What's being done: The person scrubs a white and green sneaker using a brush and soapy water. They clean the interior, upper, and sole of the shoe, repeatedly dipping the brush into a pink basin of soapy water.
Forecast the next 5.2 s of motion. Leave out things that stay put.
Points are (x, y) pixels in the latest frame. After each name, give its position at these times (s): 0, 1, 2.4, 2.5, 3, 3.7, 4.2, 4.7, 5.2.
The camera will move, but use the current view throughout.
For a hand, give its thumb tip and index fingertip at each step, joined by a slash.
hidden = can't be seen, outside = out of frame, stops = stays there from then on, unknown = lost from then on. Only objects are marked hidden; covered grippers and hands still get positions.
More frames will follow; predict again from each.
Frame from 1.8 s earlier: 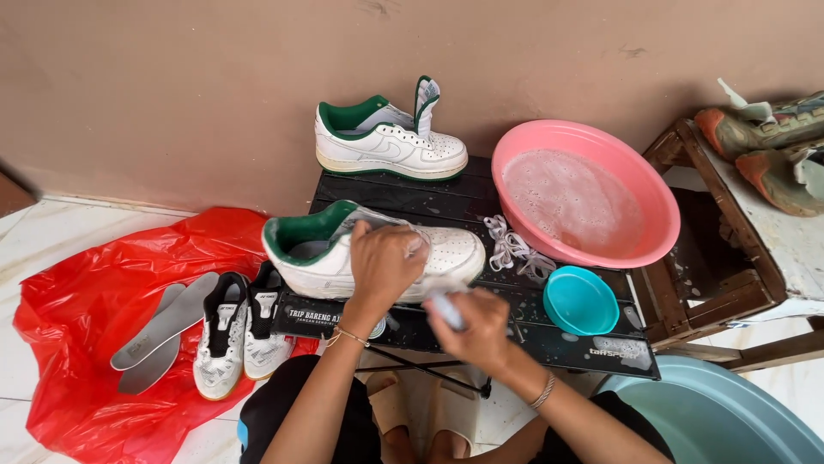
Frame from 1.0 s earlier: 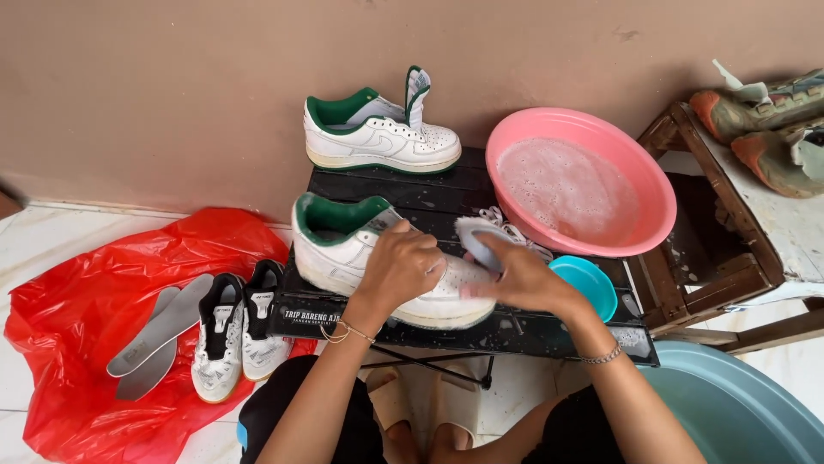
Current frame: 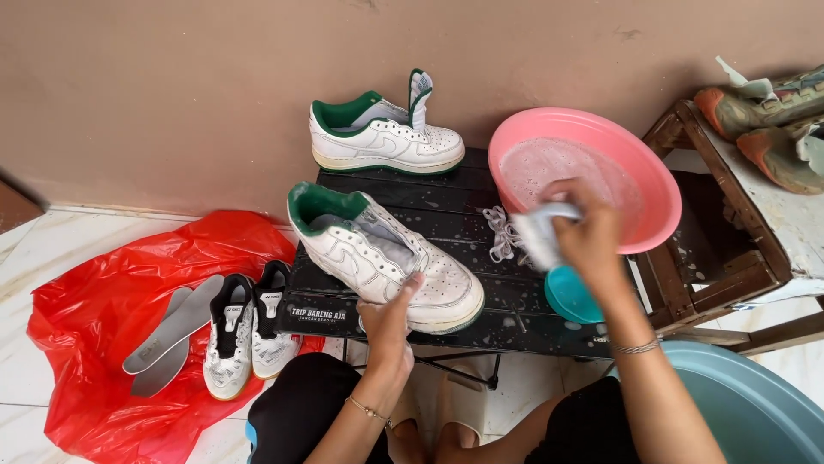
white and green sneaker: (384, 262) (359, 248) (349, 244) (346, 245) (349, 241) (366, 243) stops
pale blue scrub brush: (541, 235) (465, 278) (456, 301) (471, 274) (451, 304) (479, 263) (496, 251) (471, 285) (457, 287)
left hand: (425, 275)/(370, 289) (409, 258)/(346, 285) (381, 257)/(340, 275) (382, 259)/(340, 275) (384, 251)/(338, 277) (407, 255)/(347, 275) (396, 246)/(342, 271) (392, 255)/(347, 272) (409, 250)/(353, 280)
right hand: (546, 218)/(537, 198) (450, 283)/(468, 288) (441, 304)/(467, 317) (453, 274)/(478, 289) (438, 301)/(472, 321) (490, 266)/(508, 233) (480, 258)/(500, 245) (449, 295)/(476, 294) (431, 297)/(459, 301)

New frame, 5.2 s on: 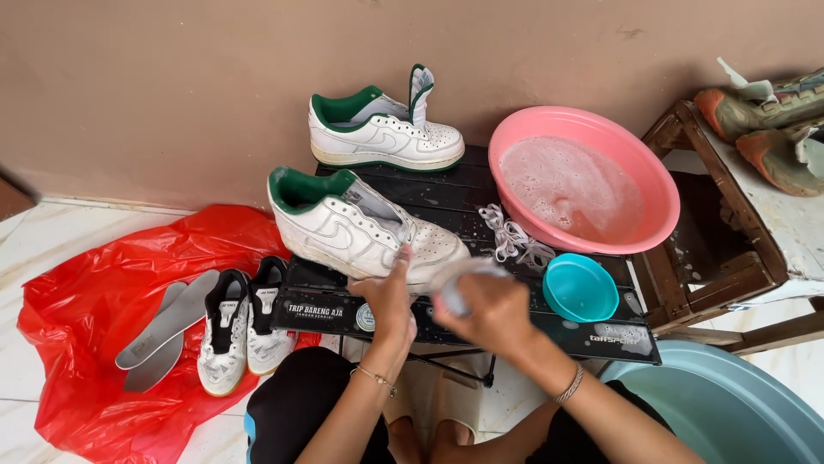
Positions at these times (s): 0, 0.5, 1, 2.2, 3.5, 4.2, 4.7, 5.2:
white and green sneaker: (366, 236) (369, 235) (368, 234) (410, 230) (420, 229) (410, 228) (406, 227) (402, 231)
pale blue scrub brush: (461, 285) (469, 280) (460, 290) (507, 217) (441, 294) (445, 295) (433, 309) (443, 307)
left hand: (414, 246)/(355, 276) (423, 250)/(359, 281) (429, 248)/(364, 281) (338, 218)/(297, 226) (415, 246)/(366, 252) (394, 240)/(359, 257) (383, 235)/(344, 262) (378, 234)/(343, 262)
right hand: (434, 294)/(462, 298) (450, 282)/(472, 273) (424, 314)/(435, 310) (494, 272)/(500, 235) (417, 321)/(427, 310) (413, 321)/(437, 314) (403, 332)/(433, 336) (418, 323)/(450, 328)

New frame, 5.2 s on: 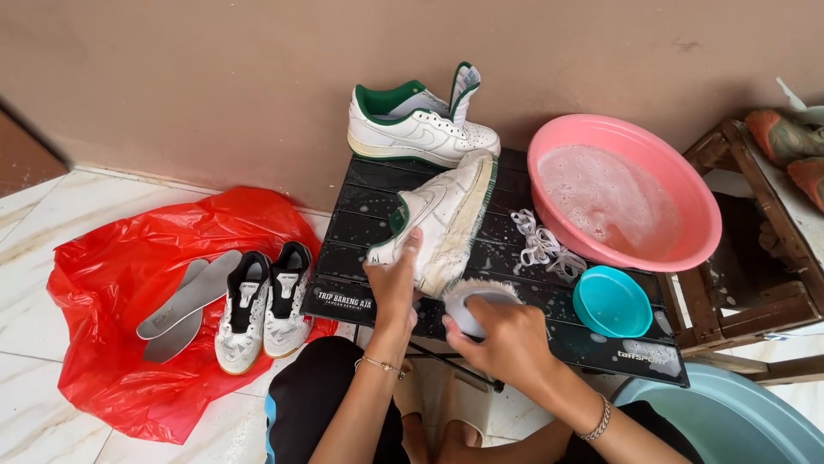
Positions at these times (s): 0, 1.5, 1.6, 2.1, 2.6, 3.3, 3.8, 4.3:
pale blue scrub brush: (478, 305) (492, 286) (482, 281) (476, 297) (495, 281) (500, 269) (496, 269) (501, 256)
left hand: (419, 227)/(376, 252) (437, 245)/(391, 248) (437, 245)/(392, 250) (431, 241)/(388, 251) (436, 245)/(391, 253) (436, 246)/(387, 252) (447, 250)/(375, 248) (456, 258)/(383, 245)
right hand: (452, 319)/(483, 327) (481, 302)/(494, 291) (466, 298)/(476, 288) (468, 319)/(479, 307) (479, 294)/(491, 282) (485, 272)/(498, 278) (483, 275)/(500, 288) (487, 250)/(499, 261)

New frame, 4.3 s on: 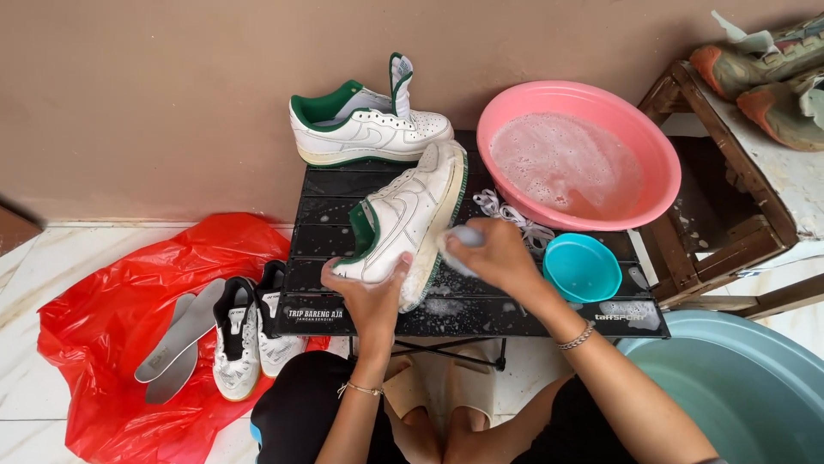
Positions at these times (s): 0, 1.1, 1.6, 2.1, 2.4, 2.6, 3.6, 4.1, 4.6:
pale blue scrub brush: (460, 247) (470, 239) (470, 239) (467, 222) (470, 222) (482, 210) (474, 205) (463, 221) (488, 237)
right hand: (444, 244)/(460, 252) (452, 232)/(471, 224) (455, 233)/(471, 239) (450, 215)/(466, 217) (458, 213)/(473, 213) (468, 207)/(482, 207) (462, 201)/(477, 200) (456, 206)/(470, 209) (471, 208)/(489, 219)

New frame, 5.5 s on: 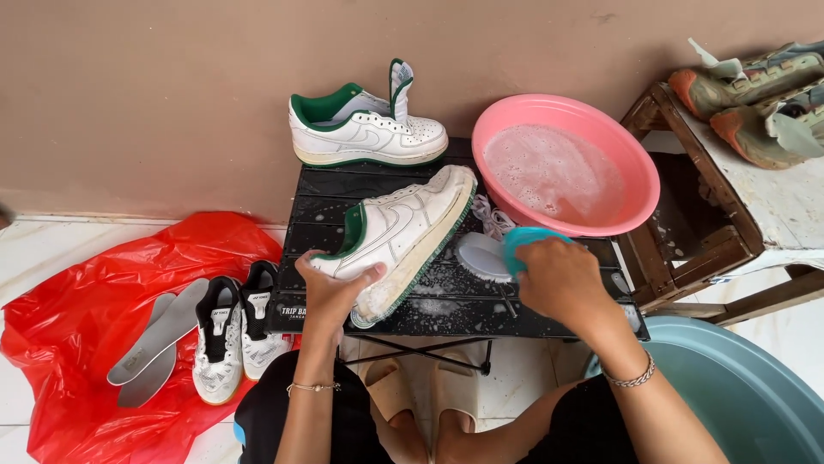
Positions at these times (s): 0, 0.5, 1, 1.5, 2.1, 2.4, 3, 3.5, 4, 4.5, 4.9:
small teal bowl: (533, 249) (512, 231) (561, 266) stops
left hand: (377, 266)/(320, 255) (380, 268)/(320, 254) (378, 268)/(320, 254) (383, 271)/(323, 253) (394, 275)/(332, 254) (391, 276)/(332, 257) (388, 273)/(328, 257) (387, 277)/(328, 258) (400, 270)/(335, 245) (401, 270)/(341, 251) (400, 272)/(340, 254)
right hand: (532, 277)/(525, 268) (504, 260)/(498, 253) (539, 277)/(542, 276) (505, 305)/(512, 305) (480, 252)/(470, 252) (483, 252)/(470, 256) (484, 254)/(481, 265) (477, 262)/(471, 262) (472, 251)/(462, 246) (472, 245)/(459, 238) (466, 237)/(453, 234)

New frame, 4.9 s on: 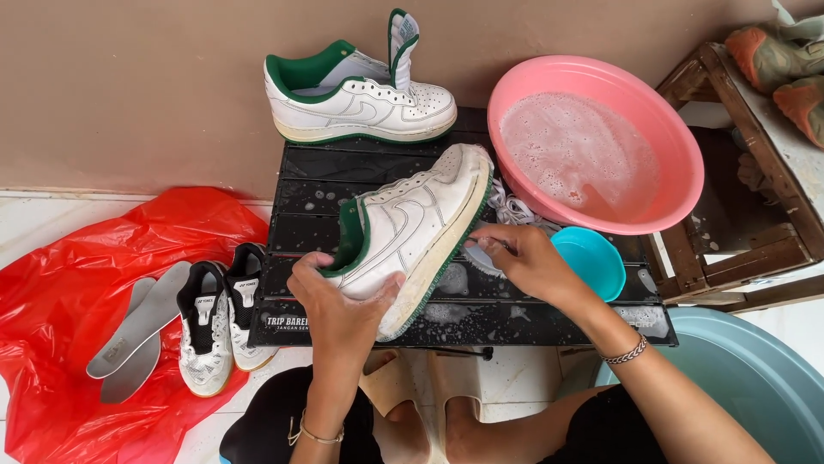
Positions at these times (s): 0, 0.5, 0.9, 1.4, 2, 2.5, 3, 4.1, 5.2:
pale blue scrub brush: (483, 256) (483, 256) (483, 256) (483, 256) (483, 256) (483, 256) (483, 256) (491, 256) (437, 303)
left hand: (405, 285)/(333, 262) (404, 286)/(333, 263) (404, 283)/(330, 261) (404, 284)/(331, 262) (401, 281)/(326, 262) (396, 280)/(325, 261) (388, 277)/(318, 261) (393, 270)/(325, 256) (397, 274)/(333, 262)
right hand: (481, 239)/(465, 233) (483, 243)/(468, 241) (484, 244)/(468, 246) (482, 248)/(471, 255) (483, 258)/(474, 263) (473, 256)/(460, 257) (474, 265)/(467, 262) (482, 255)/(492, 229) (406, 313)/(417, 293)

